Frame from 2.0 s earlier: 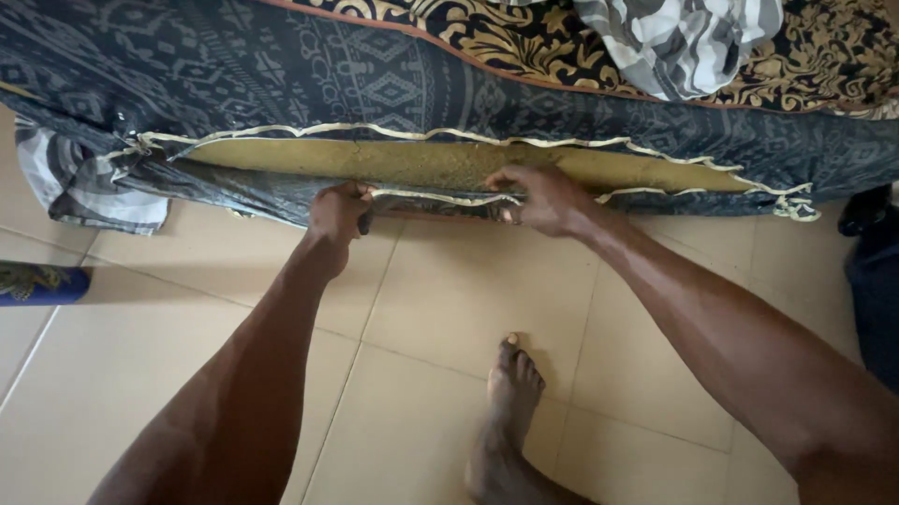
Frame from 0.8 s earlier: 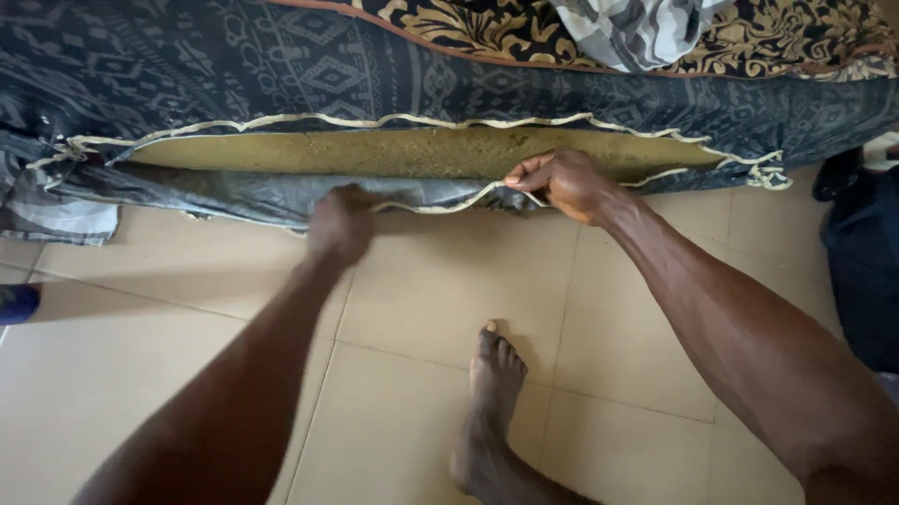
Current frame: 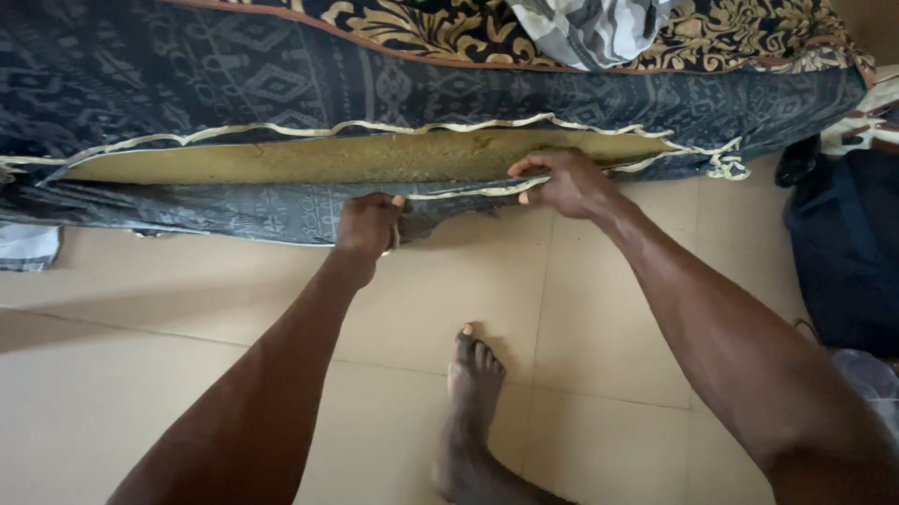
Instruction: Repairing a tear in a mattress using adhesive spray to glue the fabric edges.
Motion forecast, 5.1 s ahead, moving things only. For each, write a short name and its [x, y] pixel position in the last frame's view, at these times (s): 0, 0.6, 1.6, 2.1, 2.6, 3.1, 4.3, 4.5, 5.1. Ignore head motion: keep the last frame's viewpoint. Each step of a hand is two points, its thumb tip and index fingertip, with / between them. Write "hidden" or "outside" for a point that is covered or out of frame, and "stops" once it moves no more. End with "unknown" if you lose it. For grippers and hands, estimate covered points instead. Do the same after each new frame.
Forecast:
torn blue-grey mattress cover flap: [393, 208] [400, 202] [402, 194] [415, 187] [463, 160] [399, 192] [381, 218] [363, 221] [311, 253]
left hand: [403, 200]/[405, 213] [392, 197]/[397, 208] [392, 179]/[395, 175] [371, 182]/[375, 170] [393, 232]/[399, 173] [433, 275]/[454, 198] [297, 223]/[294, 210] [298, 221]/[295, 201] [307, 240]/[274, 198]
right hand: [521, 200]/[515, 175] [532, 196]/[530, 191] [541, 181]/[544, 174] [562, 177]/[568, 173] [541, 203]/[546, 195] [419, 251]/[414, 227] [426, 254]/[422, 250] [396, 256]/[393, 243] [348, 234]/[330, 215]

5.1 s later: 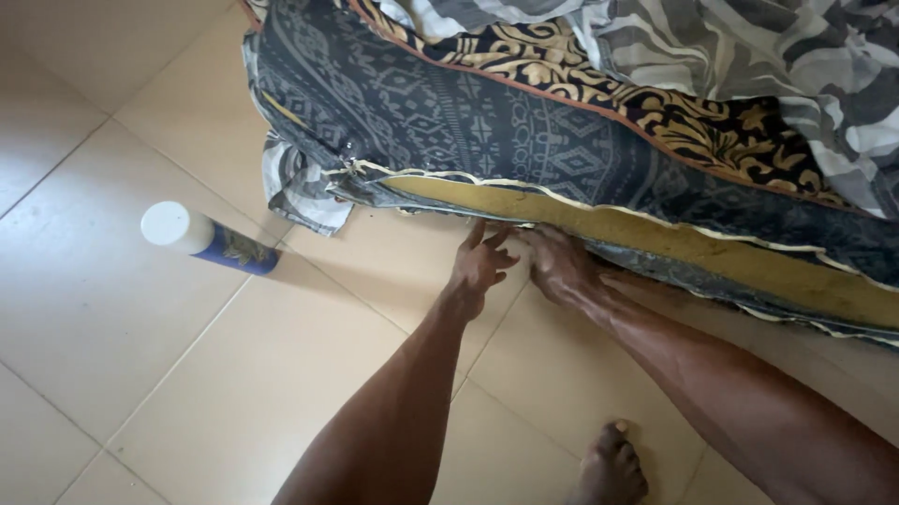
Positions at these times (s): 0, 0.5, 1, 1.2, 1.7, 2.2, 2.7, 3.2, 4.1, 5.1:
blue spray can: [229, 247] [229, 247] [229, 247] [229, 247] [229, 247] [229, 247] [306, 250] [483, 336] [527, 370] [594, 398]
white spray can cap: [174, 227] [174, 227] [174, 227] [174, 227] [174, 227] [174, 227] [274, 214] [426, 268] [499, 330] hidden
torn blue-grey mattress cover flap: [604, 255] [605, 247] [612, 237] [616, 249] [628, 293] stops
left hand: [506, 250]/[483, 210] [459, 273]/[461, 283] [440, 267]/[449, 273] [437, 288]/[436, 295] [369, 229]/[368, 251] [265, 274]/[176, 260] [321, 247]/[294, 218] [493, 315]/[473, 283] [512, 248]/[514, 281] [580, 309]/[565, 319]
right hand: [535, 254]/[523, 234] [527, 232]/[516, 221] [527, 230]/[512, 217] [533, 234]/[521, 226] [516, 296]/[511, 285] [471, 300]/[471, 292] [463, 331]/[470, 321] [463, 381]/[474, 304] [500, 385]/[522, 345] [584, 425]/[599, 385]

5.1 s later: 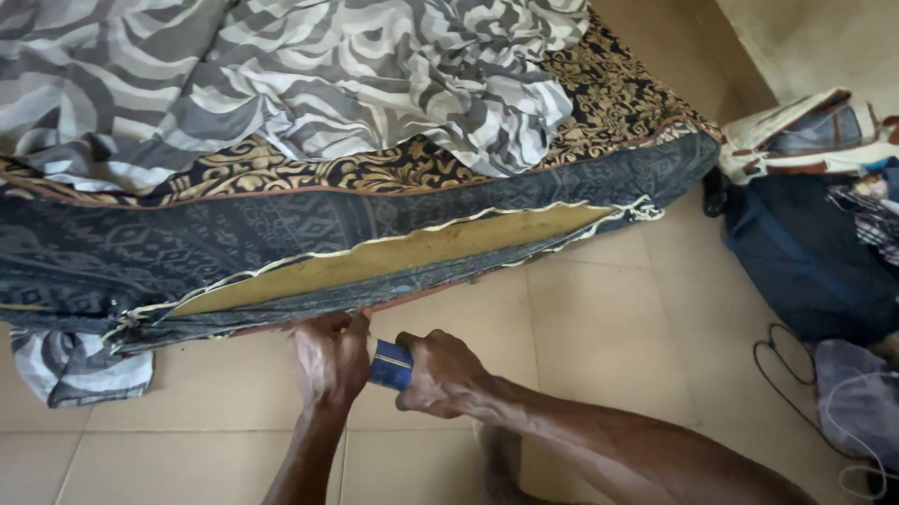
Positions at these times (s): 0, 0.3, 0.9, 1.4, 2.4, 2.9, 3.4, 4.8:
blue spray can: [407, 372] [410, 376] [442, 379] [421, 391] [478, 366] [556, 357] [591, 320] [627, 278]
white spray can cap: hidden hidden hidden hidden [335, 363] [307, 335] [290, 318] hidden
left hand: [360, 310]/[358, 325] [369, 316]/[364, 333] [379, 365]/[383, 340] [399, 339]/[385, 349] [342, 321]/[339, 347] unknown
right hand: [407, 397]/[408, 360] [416, 398]/[416, 365] [434, 391]/[427, 364] [416, 424]/[422, 386] [471, 336]/[477, 313] [530, 314]/[572, 272] [586, 281]/[623, 257] [624, 250]/[661, 228]

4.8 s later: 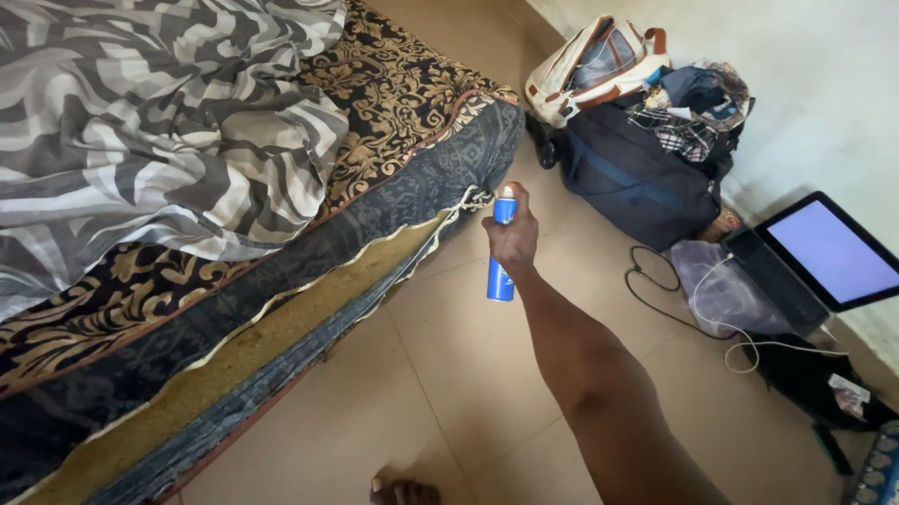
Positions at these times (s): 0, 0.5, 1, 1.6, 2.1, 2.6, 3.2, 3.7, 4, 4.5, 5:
blue spray can: [503, 248] [489, 246] [468, 274] [410, 309] [323, 361] [205, 457] outside outside outside [242, 489] outside
right hand: [489, 220]/[513, 184] [467, 220]/[479, 184] [439, 250]/[444, 207] [373, 292]/[371, 245] [277, 357]/[258, 307] [152, 466]/[107, 427] outside outside outside [194, 504]/[154, 466] outside/[208, 494]

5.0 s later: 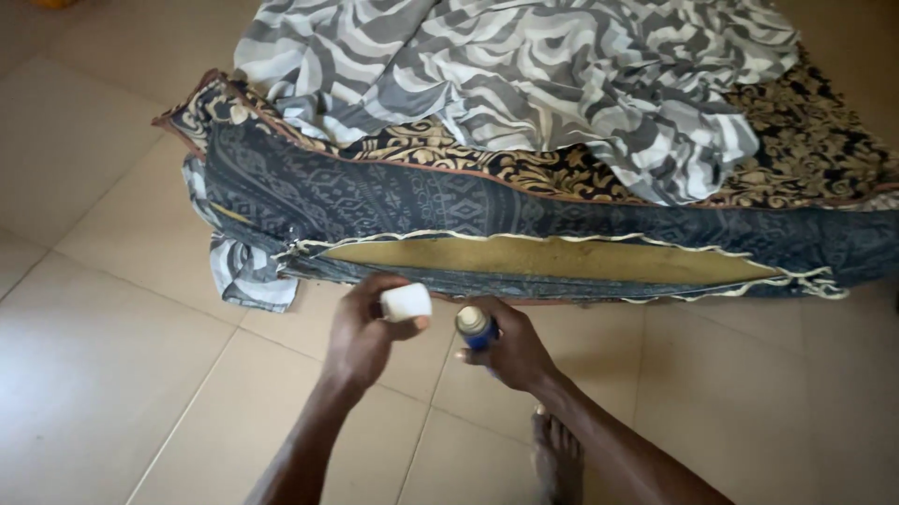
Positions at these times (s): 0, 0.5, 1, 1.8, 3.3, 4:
blue spray can: [480, 334] [568, 252] outside hidden outside outside
white spray can cap: [406, 302] [543, 211] outside hidden outside outside
left hand: [424, 318]/[412, 286] [571, 227]/[537, 199] outside unknown
right hand: [458, 357]/[465, 306] [544, 260]/[538, 214] [846, 17]/[831, 2] unknown

